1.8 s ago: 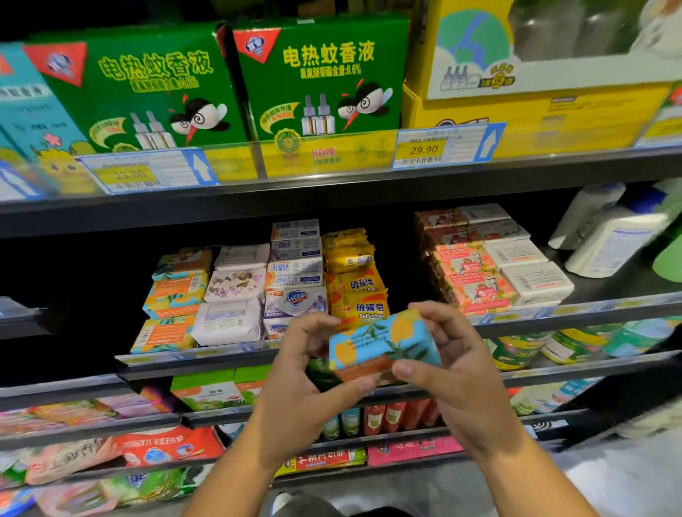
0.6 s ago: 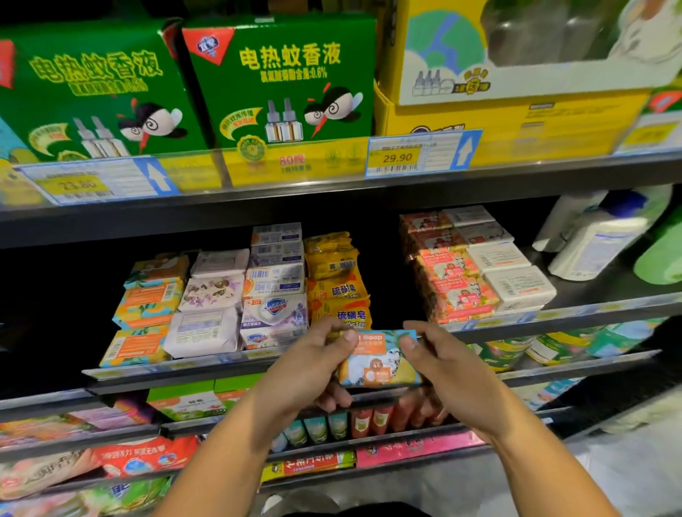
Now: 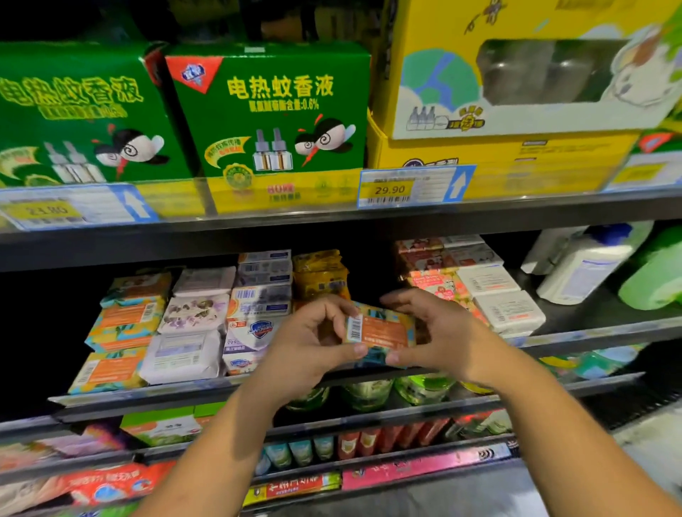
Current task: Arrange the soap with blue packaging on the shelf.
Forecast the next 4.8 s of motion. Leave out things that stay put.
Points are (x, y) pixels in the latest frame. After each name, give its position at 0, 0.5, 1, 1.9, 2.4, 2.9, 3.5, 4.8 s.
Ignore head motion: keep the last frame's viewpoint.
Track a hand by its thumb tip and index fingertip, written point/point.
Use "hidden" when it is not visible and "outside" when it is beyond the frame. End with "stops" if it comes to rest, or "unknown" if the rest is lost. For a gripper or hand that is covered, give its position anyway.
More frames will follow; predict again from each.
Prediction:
blue and orange soap bar: (126, 322) (126, 322) (126, 322) (126, 325) (93, 341) (87, 341) (95, 329) (323, 291)
blue and orange soap bar: (137, 288) (137, 288) (137, 288) (137, 288) (137, 288) (135, 290) (147, 274) (380, 289)
left hand: (367, 351)/(345, 335) (338, 322)/(332, 290) (339, 323)/(333, 289) (131, 338)/(138, 304) (111, 349)/(89, 330) (106, 351)/(83, 332) (115, 345)/(85, 327) (330, 305)/(304, 270)
right hand: (382, 359)/(377, 305) (391, 336)/(376, 295) (367, 335)/(367, 310) (174, 336)/(216, 308) (153, 316)/(169, 284) (133, 309)/(136, 269) (140, 302)/(162, 264) (387, 302)/(386, 263)

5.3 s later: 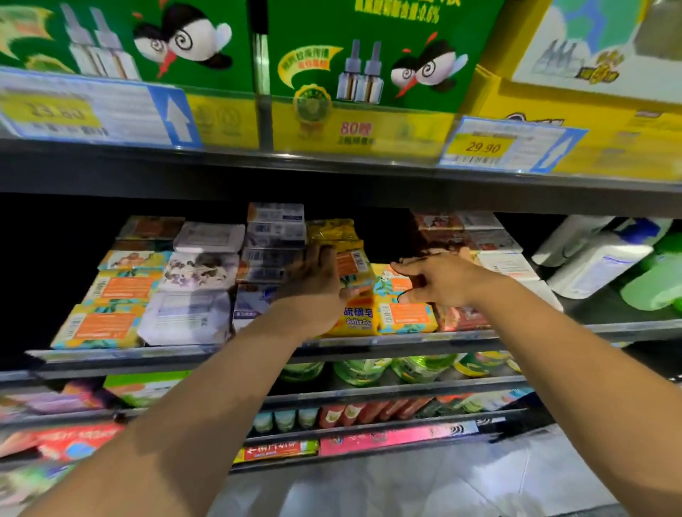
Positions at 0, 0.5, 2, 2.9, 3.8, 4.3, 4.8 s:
blue and orange soap bar: (350, 265) (385, 239) (385, 249) stops
blue and orange soap bar: (151, 228) (151, 228) (151, 228) (151, 228) (158, 227) (156, 222) (134, 216)
left hand: (357, 285)/(333, 250) (383, 251)/(375, 219) (327, 273)/(331, 247) (138, 288)/(115, 262) (135, 285)/(104, 251) (138, 287)/(109, 263) (141, 288)/(117, 263)
right hand: (400, 299)/(391, 263) (410, 297)/(435, 245) (403, 280)/(422, 250) (140, 258)/(148, 206) (170, 258)/(155, 208) (170, 259)/(152, 203) (118, 227)/(126, 203)

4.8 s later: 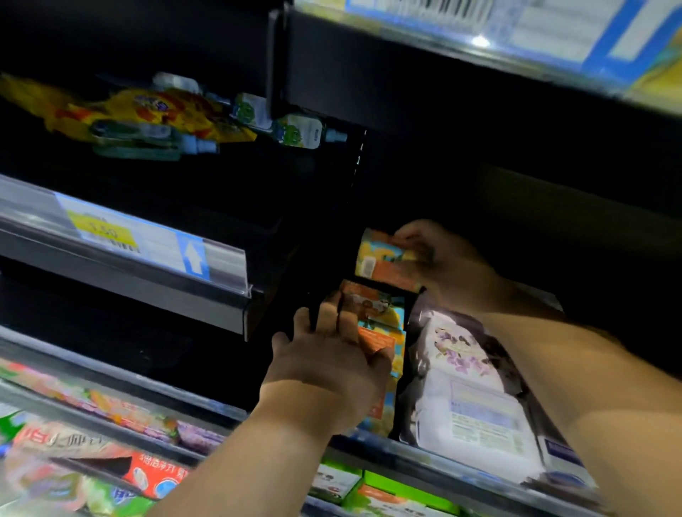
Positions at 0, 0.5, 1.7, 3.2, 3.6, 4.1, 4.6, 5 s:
blue and orange soap bar: (390, 260) (481, 331) (487, 331) outside (659, 351) (646, 358) outside hidden
blue and orange soap bar: (373, 305) (373, 305) (380, 288) (626, 404) (644, 385) (664, 366) (679, 349) (671, 353)
left hand: (386, 349)/(348, 306) (385, 349)/(346, 317) (395, 320)/(366, 263) (671, 442)/(570, 365) unknown
right hand: (379, 269)/(391, 245) (495, 311)/(496, 308) (468, 363)/(491, 318) outside (669, 377)/(669, 326) (667, 397)/(642, 343) outside outside

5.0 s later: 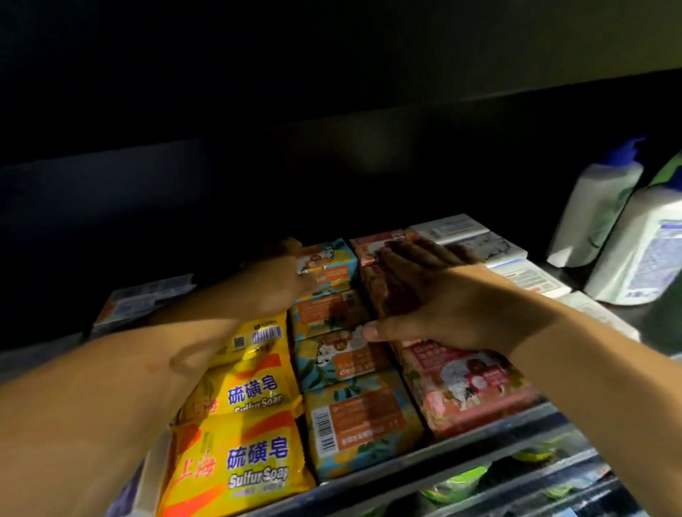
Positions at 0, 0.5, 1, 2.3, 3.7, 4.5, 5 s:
blue and orange soap bar: hidden hidden hidden outside outside outside (217, 440)
left hand: (329, 277)/(308, 262) (310, 292)/(294, 241) outside/(63, 366) outside outside outside outside
right hand: (365, 340)/(378, 240) (370, 334)/(378, 243) (198, 346)/(247, 284) outside outside outside outside/(238, 381)

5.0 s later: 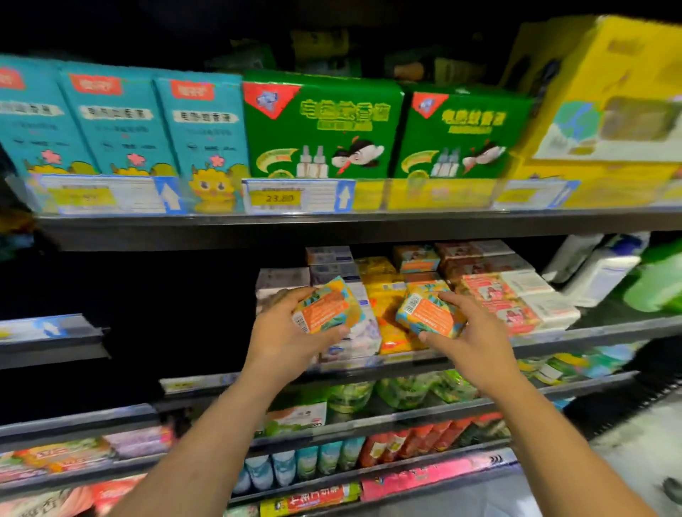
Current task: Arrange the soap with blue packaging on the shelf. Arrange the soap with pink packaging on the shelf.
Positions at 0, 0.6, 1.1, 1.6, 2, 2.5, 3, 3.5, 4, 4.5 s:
blue and orange soap bar: (428, 313) (426, 270) stops
blue and orange soap bar: (328, 308) (406, 310) (418, 290) (432, 288) (442, 293) (447, 293) (440, 294) stops
pink soap bar: (513, 316) (513, 316) (513, 316) (513, 316) (515, 316) (517, 316) (520, 316) (513, 320) (522, 324) (459, 328)
left hand: (345, 332)/(319, 295) (436, 331)/(398, 296) (445, 302)/(413, 282) (454, 303)/(431, 284) (458, 310)/(432, 278) (461, 303)/(444, 281) (458, 320)/(447, 294) (469, 339)/(465, 319) (491, 345)/(483, 311) (435, 332)/(439, 314)
right hand: (417, 337)/(435, 295) (430, 288)/(432, 263) (445, 278)/(428, 268) (464, 302)/(467, 265) (467, 308)/(467, 275) (468, 315)/(468, 274) (516, 322)/(502, 299) (514, 336)/(503, 292) (514, 348)/(504, 302) (460, 326)/(444, 314)

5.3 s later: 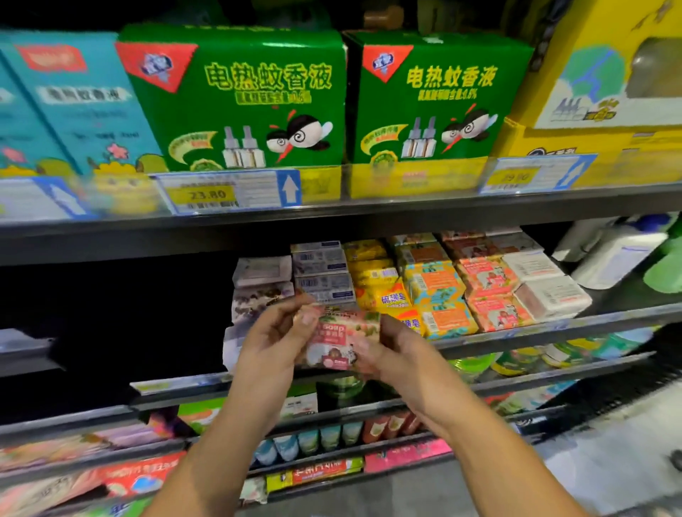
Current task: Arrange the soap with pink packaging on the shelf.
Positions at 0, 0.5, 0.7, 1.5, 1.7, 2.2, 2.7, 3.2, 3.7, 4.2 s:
pink soap bar: (341, 339) (312, 338) (305, 340) (302, 340) (292, 360) (291, 351) (294, 318) (331, 316) (635, 414) outside
left hand: (315, 313)/(315, 301) (298, 362)/(285, 313) (280, 355)/(264, 316) (289, 371)/(263, 312) (311, 399)/(287, 339) (254, 320)/(250, 317) (251, 296)/(261, 292) (302, 332)/(297, 294) (654, 395)/(638, 353) outside
right hand: (348, 339)/(345, 322) (320, 353)/(313, 322) (292, 374)/(300, 335) (304, 354)/(326, 313) (263, 396)/(283, 332) (296, 331)/(297, 341) (298, 321)/(300, 292) (321, 351)/(340, 289) (623, 446)/(648, 388) outside

